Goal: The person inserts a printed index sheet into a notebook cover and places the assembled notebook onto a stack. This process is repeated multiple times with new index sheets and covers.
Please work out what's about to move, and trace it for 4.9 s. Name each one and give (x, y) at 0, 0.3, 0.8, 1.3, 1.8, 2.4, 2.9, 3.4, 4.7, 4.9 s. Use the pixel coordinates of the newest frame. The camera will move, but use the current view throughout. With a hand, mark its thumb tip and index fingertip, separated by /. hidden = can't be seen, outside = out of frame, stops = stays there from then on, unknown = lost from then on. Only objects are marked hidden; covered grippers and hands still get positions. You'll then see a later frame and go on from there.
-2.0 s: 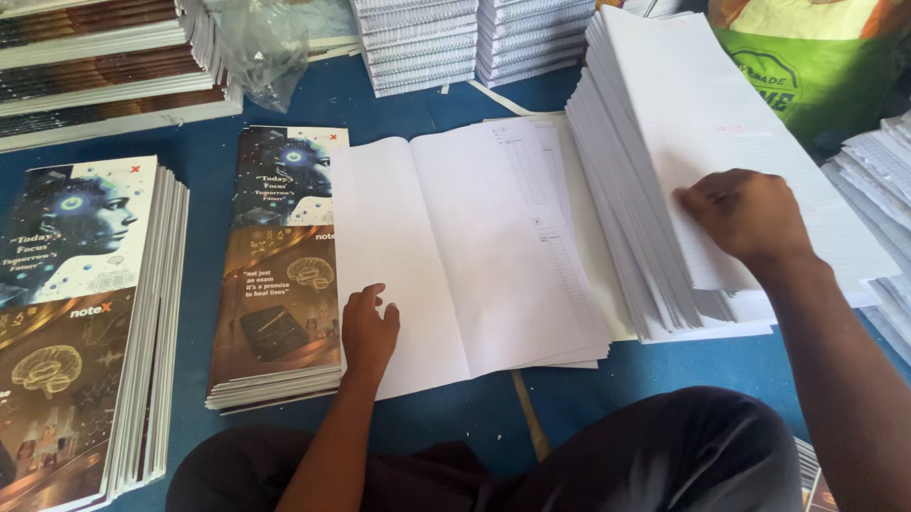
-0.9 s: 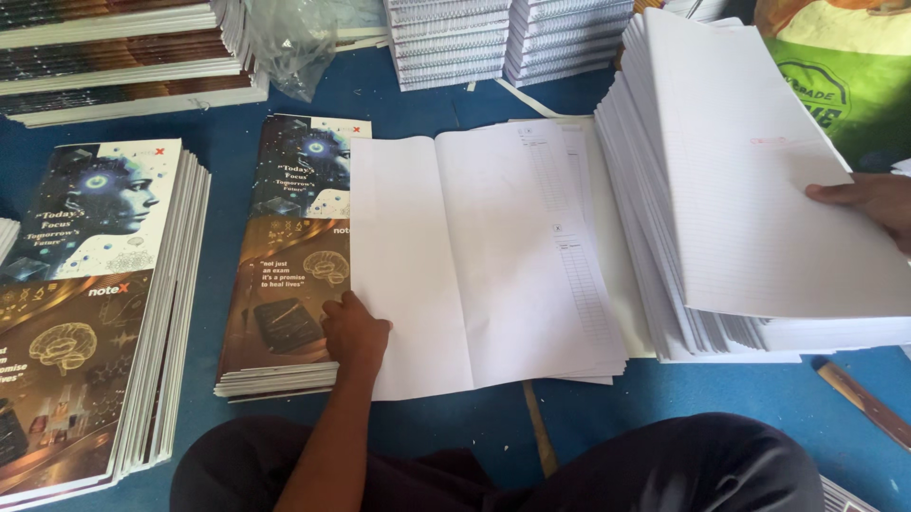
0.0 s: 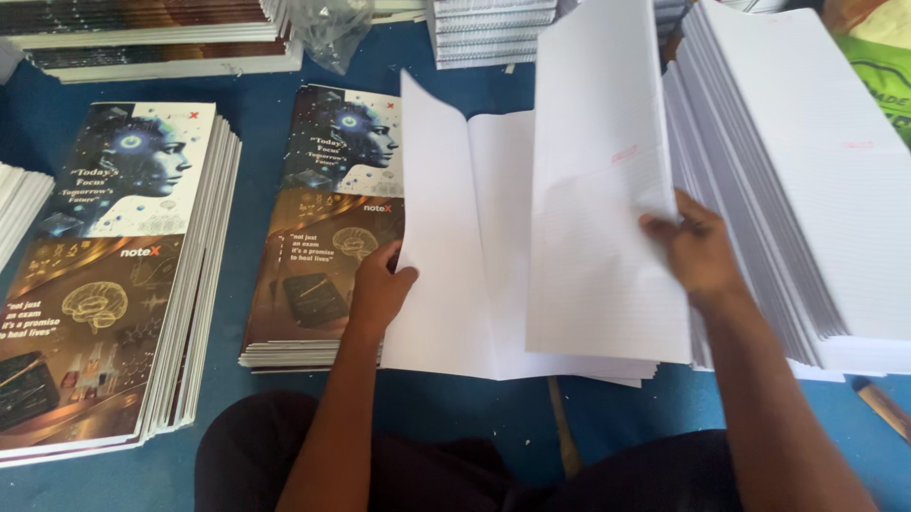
folded white index sheet: (484, 245) (468, 247) (460, 245) (501, 236) (512, 245) (508, 245) (483, 228) stops
folded bundle of ruled pages: (605, 185) (550, 222) (527, 220) (552, 225) hidden hidden hidden hidden hidden hidden
left hand: (415, 270)/(415, 244) (420, 270)/(421, 241) (463, 264)/(477, 248) (469, 276)/(461, 256) (482, 293)/(467, 261) (453, 262)/(443, 252) (421, 221)/(428, 214) (415, 216)/(424, 209) (410, 216)/(429, 220) (416, 219)/(430, 222)
right hand: (645, 221)/(647, 193) (583, 249)/(587, 226) (554, 246)/(555, 225) (549, 256)/(551, 238) (552, 253)/(554, 248) (536, 258)/(543, 234) (518, 247)/(519, 224) (517, 247)/(519, 225) (516, 246)/(516, 229) (503, 257)/(516, 235)

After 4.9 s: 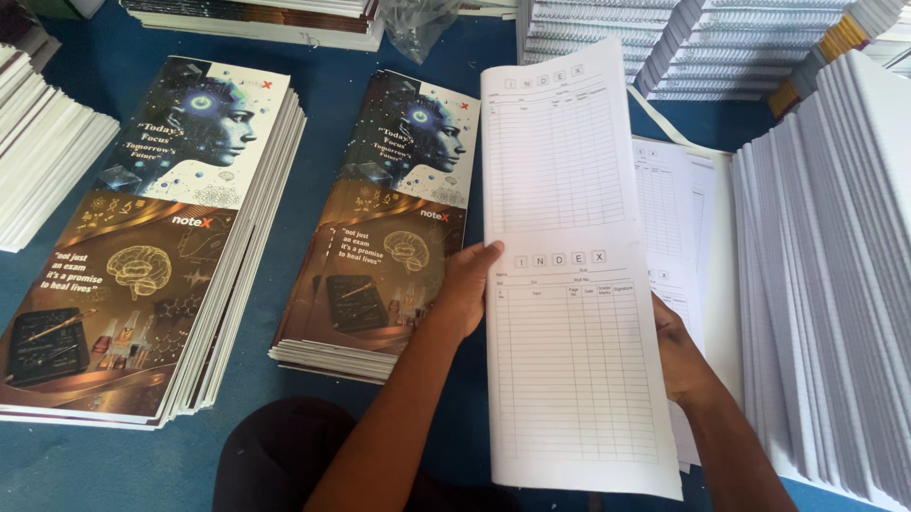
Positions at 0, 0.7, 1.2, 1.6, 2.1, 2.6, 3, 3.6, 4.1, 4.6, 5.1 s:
folded white index sheet: (569, 265) (563, 269) (577, 265) (585, 275) (585, 276) (582, 274) (584, 278) (575, 270) (560, 297) (566, 298) (565, 310)
left hand: (500, 246)/(512, 249) (512, 251)/(518, 247) (521, 248)/(530, 243) (524, 258)/(536, 252) (524, 259)/(538, 254) (520, 258)/(537, 251) (526, 261)/(537, 256) (531, 245)/(536, 241) (520, 274)/(520, 276) (514, 312)/(502, 294) (517, 319)/(504, 291)
right hand: (598, 311)/(609, 284) (596, 320)/(605, 286) (649, 283)/(609, 275) (649, 284)/(618, 280) (674, 278)/(621, 277) (622, 299)/(589, 307) (658, 282)/(617, 279) (691, 260)/(642, 265) (605, 310)/(610, 303) (615, 305)/(619, 295) (601, 318)/(606, 321)

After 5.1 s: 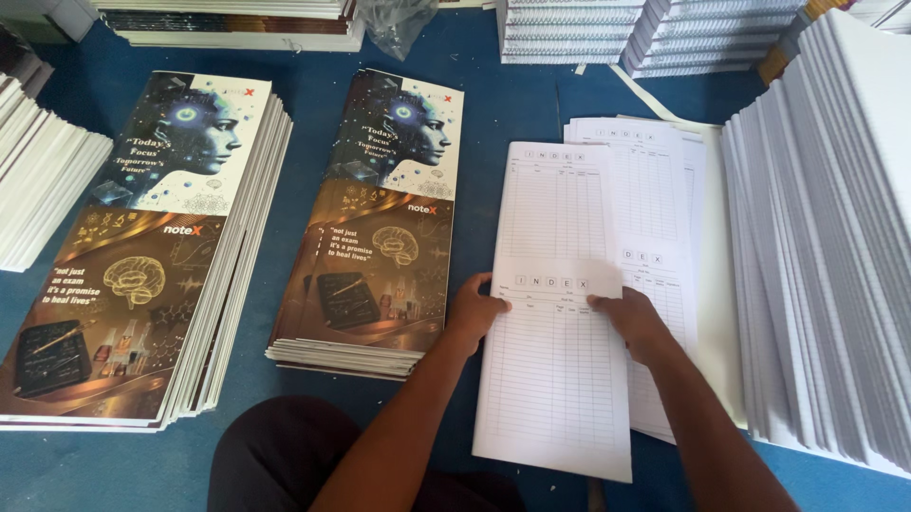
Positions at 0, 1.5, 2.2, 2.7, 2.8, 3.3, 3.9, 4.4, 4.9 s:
folded white index sheet: (557, 293) (578, 277) (593, 291) (600, 296) (600, 296) (644, 283) (687, 281) (624, 280) hidden
printed noteX notebook cover: (383, 202) (383, 202) (390, 214) (390, 217) (390, 218) (439, 207) (512, 250) (531, 257) (576, 272)
left hand: (509, 305)/(496, 279) (527, 290)/(518, 271) (460, 307)/(421, 261) (459, 305)/(445, 265) (450, 313)/(444, 265) (484, 293)/(463, 236) (546, 326)/(549, 275) (560, 342)/(578, 290) (595, 321)/(583, 288)
right hand: (592, 298)/(599, 302) (610, 286)/(623, 266) (628, 301)/(636, 276) (635, 309)/(645, 286) (635, 306)/(644, 285) (684, 296)/(689, 274) (727, 299)/(737, 272) (625, 290)/(631, 265) (617, 295)/(616, 272)

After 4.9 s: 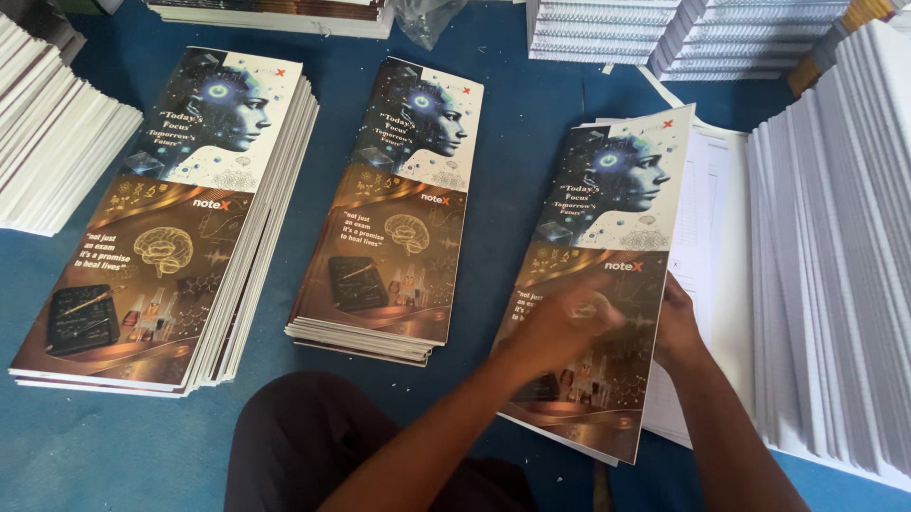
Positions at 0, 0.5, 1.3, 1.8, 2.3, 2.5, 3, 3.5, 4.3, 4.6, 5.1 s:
printed noteX notebook cover: (595, 265) (593, 249) (602, 240) (601, 240) (604, 240) (603, 242) (593, 253) (580, 259) (577, 270) (577, 277) (554, 267)
left hand: (613, 313)/(602, 280) (518, 247)/(515, 222) (520, 240)/(515, 211) (521, 241)/(516, 211) (525, 243)/(516, 212) (531, 246)/(516, 213) (529, 253)/(516, 220) (525, 256)/(512, 227) (525, 302)/(525, 289) (522, 327)/(520, 309) (492, 304)/(495, 278)
right hand: (633, 291)/(634, 268) (638, 282)/(636, 264) (648, 292)/(649, 270) (648, 295)/(649, 274) (651, 300)/(648, 285) (651, 298)/(646, 287) (648, 289)/(634, 279) (649, 268)/(638, 258) (619, 296)/(612, 284) (613, 300)/(617, 302) (606, 303)/(605, 281)

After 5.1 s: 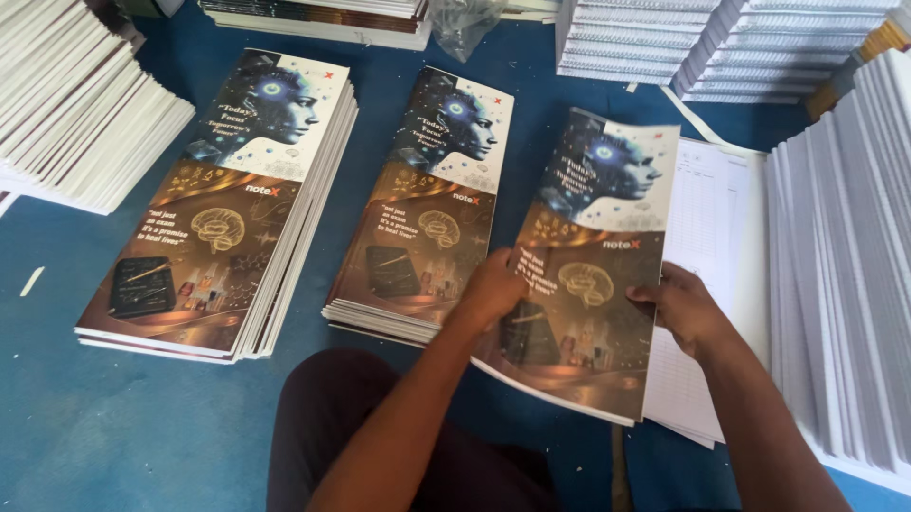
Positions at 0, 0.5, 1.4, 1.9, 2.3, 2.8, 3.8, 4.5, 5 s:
printed noteX notebook cover: (589, 252) (417, 157) (210, 183) (216, 181) (211, 182) (218, 181) (229, 187) stops
folded white index sheet: (690, 256) (690, 256) (690, 256) (690, 256) (690, 256) (690, 256) (690, 256) (690, 256) (664, 276)
left hand: (527, 286)/(529, 264) (330, 201)/(340, 176) (124, 223)/(119, 198) (134, 229)/(120, 216) (131, 236)/(124, 224) (142, 242)/(133, 230) (364, 203)/(362, 204) (568, 298)/(573, 294) (596, 402)/(614, 364)
right hand: (633, 290)/(632, 272) (445, 208)/(446, 182) (234, 223)/(241, 203) (233, 227)/(248, 209) (228, 231)/(259, 218) (231, 227)/(275, 210) (482, 235)/(497, 219) (685, 359)/(720, 348) (671, 370)/(722, 368)

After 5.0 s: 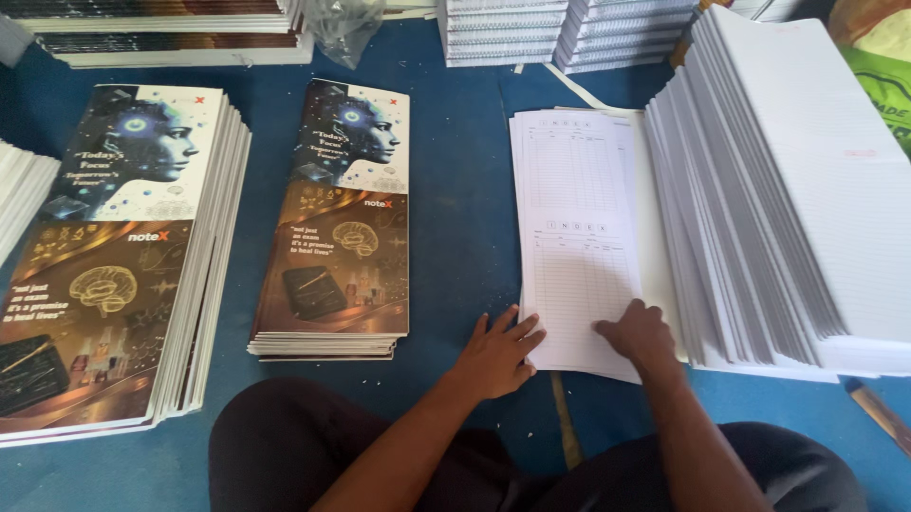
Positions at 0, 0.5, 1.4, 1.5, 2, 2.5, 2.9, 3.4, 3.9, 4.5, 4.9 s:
folded white index sheet: (579, 242) (584, 238) (559, 232) (542, 231) (529, 232) (521, 235) (496, 239) stops
left hand: (532, 371)/(542, 333) (535, 370)/(546, 330) (478, 270)/(495, 284) (473, 263)/(486, 261) (468, 269)/(455, 252) (441, 267)/(436, 249) (403, 271)/(394, 254) (391, 292)/(380, 276) (414, 269)/(421, 269) (435, 273)/(442, 278) (426, 272)/(435, 279)
right hand: (595, 326)/(638, 314) (573, 343)/(645, 319) (534, 326)/(551, 262) (518, 327)/(538, 260) (547, 301)/(562, 261) (530, 337)/(554, 291) (515, 347)/(535, 299) (521, 343)/(535, 302) (590, 279)/(609, 250) (800, 246)/(829, 222) (791, 234)/(812, 222)

